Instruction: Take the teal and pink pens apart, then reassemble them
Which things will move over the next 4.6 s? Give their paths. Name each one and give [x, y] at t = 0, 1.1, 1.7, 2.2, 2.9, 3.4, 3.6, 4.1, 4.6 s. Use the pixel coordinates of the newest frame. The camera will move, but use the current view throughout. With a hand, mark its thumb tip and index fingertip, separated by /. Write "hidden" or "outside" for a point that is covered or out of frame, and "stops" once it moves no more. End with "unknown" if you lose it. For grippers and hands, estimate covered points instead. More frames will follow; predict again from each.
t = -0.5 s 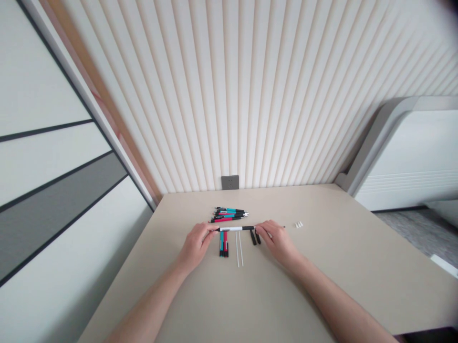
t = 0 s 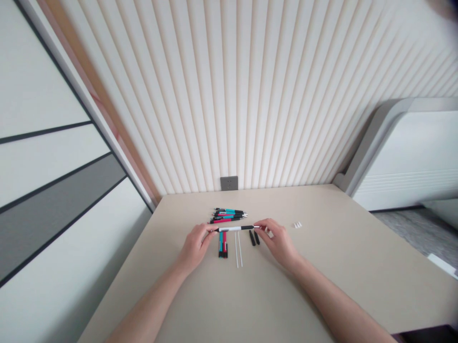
white pen barrel: [230, 229] [228, 226] [228, 227] [233, 234] [232, 234] [233, 237] stops
black pen grip: [247, 228] [244, 224] [244, 224] [249, 236] [248, 234] [252, 238] stops
silver pen tip: [256, 227] [268, 225] [272, 227] stops
right hand: [258, 228]/[255, 228] [273, 226]/[267, 226] [276, 224]/[267, 220] [253, 236]/[249, 239] [253, 236]/[249, 233] [251, 241]/[248, 236] [250, 243]/[247, 241] [248, 243]/[245, 241] [249, 242]/[242, 238]

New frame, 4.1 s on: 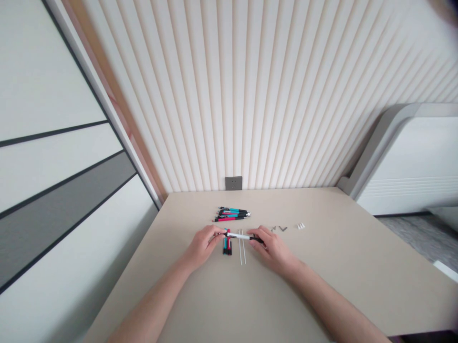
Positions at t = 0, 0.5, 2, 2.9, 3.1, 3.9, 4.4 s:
white pen barrel: [238, 236] [238, 235] [226, 227] [230, 240] [224, 234] [219, 235] [220, 238]
black pen grip: [256, 239] [256, 239] [262, 244] [262, 262] stops
small white pen plug: hidden hidden hidden [276, 289] [276, 289] [288, 304] [280, 288]
white ink refill: hidden hidden [249, 236] [253, 249] stops
left hand: [223, 236]/[225, 235] [224, 237]/[226, 235] [214, 227]/[215, 224] [222, 234]/[225, 234] [217, 232]/[220, 231] [214, 244]/[218, 245] [218, 252]/[218, 254]
right hand: [252, 241]/[249, 240] [252, 240]/[246, 236] [259, 242]/[259, 247] [257, 245]/[259, 249] [261, 240]/[260, 246] [290, 293]/[286, 291] [284, 278]/[281, 282]

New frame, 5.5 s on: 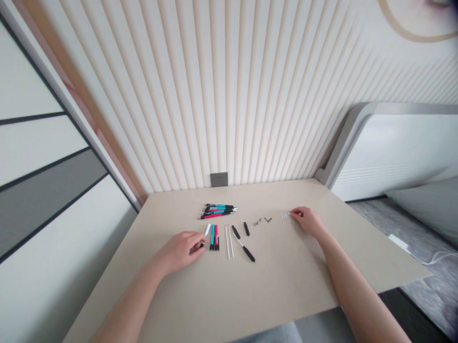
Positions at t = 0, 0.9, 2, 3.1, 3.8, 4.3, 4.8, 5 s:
black pen grip: [249, 254] [249, 254] [249, 254] [247, 253] [229, 239] [237, 232] [241, 232] [243, 234]
white ink refill: [242, 244] [242, 244] [242, 244] [242, 246] [220, 239] [221, 235] [221, 234] [225, 236]
left hand: [202, 248]/[205, 248] [200, 245]/[208, 239] [202, 246]/[207, 245] [206, 251]/[210, 250] [214, 243]/[221, 238] [211, 239]/[212, 240] [213, 240]/[214, 245] [215, 242]/[216, 245]
right hand: [292, 214]/[291, 216] [294, 214]/[288, 211] [291, 214]/[285, 208] [248, 255]/[248, 258] [231, 241]/[229, 241] [241, 235]/[232, 232] [241, 234]/[232, 230] [239, 235]/[234, 234]

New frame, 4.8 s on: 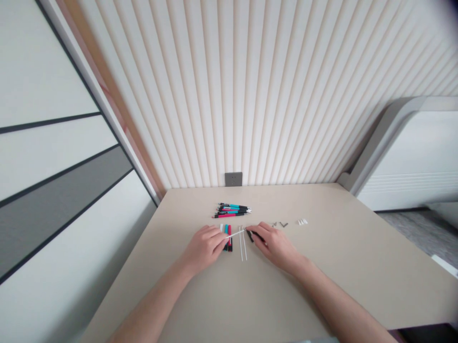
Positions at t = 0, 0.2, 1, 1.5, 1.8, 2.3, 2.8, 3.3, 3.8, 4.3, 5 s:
black pen grip: [255, 234] [257, 236] [262, 233] [262, 233] [262, 234] [263, 233] [267, 229] [296, 217] [289, 221] [296, 218] [291, 219]
white ink refill: [235, 234] [239, 237] [239, 238] [241, 243] [239, 242] [238, 240] [240, 232] stops
small metal spring: [245, 229] [249, 234] hidden hidden hidden hidden [259, 224] [288, 218] [282, 221] stops
left hand: [227, 239]/[227, 244] [229, 242]/[230, 245] [240, 251]/[235, 258] [247, 263]/[235, 259] [242, 257]/[233, 258] [238, 255]/[233, 257] [245, 262]/[245, 247] [248, 264]/[250, 251] [248, 258]/[245, 253] [244, 262]/[244, 248] [242, 260]/[244, 249]
right hand: [256, 236]/[247, 231] [253, 237]/[248, 235] [258, 231]/[256, 234] [259, 231]/[258, 234] [258, 231]/[257, 235] [258, 231]/[257, 235] [263, 226]/[261, 228] [292, 216]/[290, 220] [284, 220]/[286, 224] [291, 218]/[293, 224] [288, 220]/[287, 223]

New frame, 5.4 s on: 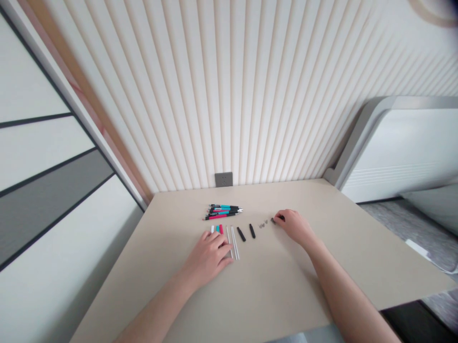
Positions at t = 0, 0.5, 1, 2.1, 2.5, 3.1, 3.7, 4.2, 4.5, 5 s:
black pen grip: [281, 217] [268, 207] [251, 231] [247, 231] [246, 227] [246, 228] [244, 228] [244, 232] stops
left hand: [233, 260]/[233, 251] [243, 263]/[244, 243] [246, 263]/[249, 241] [245, 261]/[251, 243] [239, 269]/[239, 243] [229, 259]/[230, 248] [237, 263]/[240, 249] [239, 261]/[240, 252] [239, 261]/[240, 252] [203, 226]/[213, 220]
right hand: [277, 217]/[276, 221] [268, 211]/[264, 207] [247, 230]/[244, 228] [254, 238]/[249, 238] [251, 239]/[244, 236] [237, 257]/[234, 253] [245, 239]/[243, 240] stops

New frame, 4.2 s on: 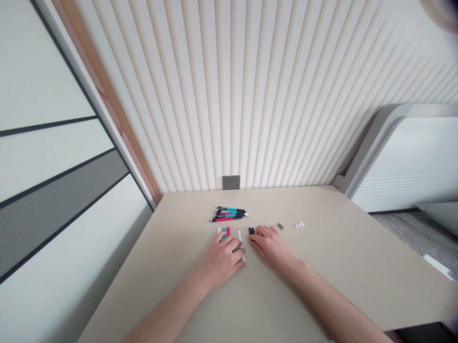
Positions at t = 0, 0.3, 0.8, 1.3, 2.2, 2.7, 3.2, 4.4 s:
pink pen with black grip: [228, 219] [228, 219] [228, 219] [227, 220] [236, 227] stops
left hand: [246, 264]/[246, 255] [245, 264]/[246, 255] [211, 227]/[221, 222] [213, 225]/[217, 223] [217, 227]/[221, 225] [220, 231]/[224, 226] [218, 233]/[224, 226] [219, 231]/[221, 235]
right hand: [254, 241]/[251, 243] [253, 242]/[251, 243] [254, 240]/[250, 242] [253, 241]/[250, 243] [259, 230]/[253, 226] [259, 230]/[253, 230] [260, 228]/[258, 240] [260, 229]/[255, 231]

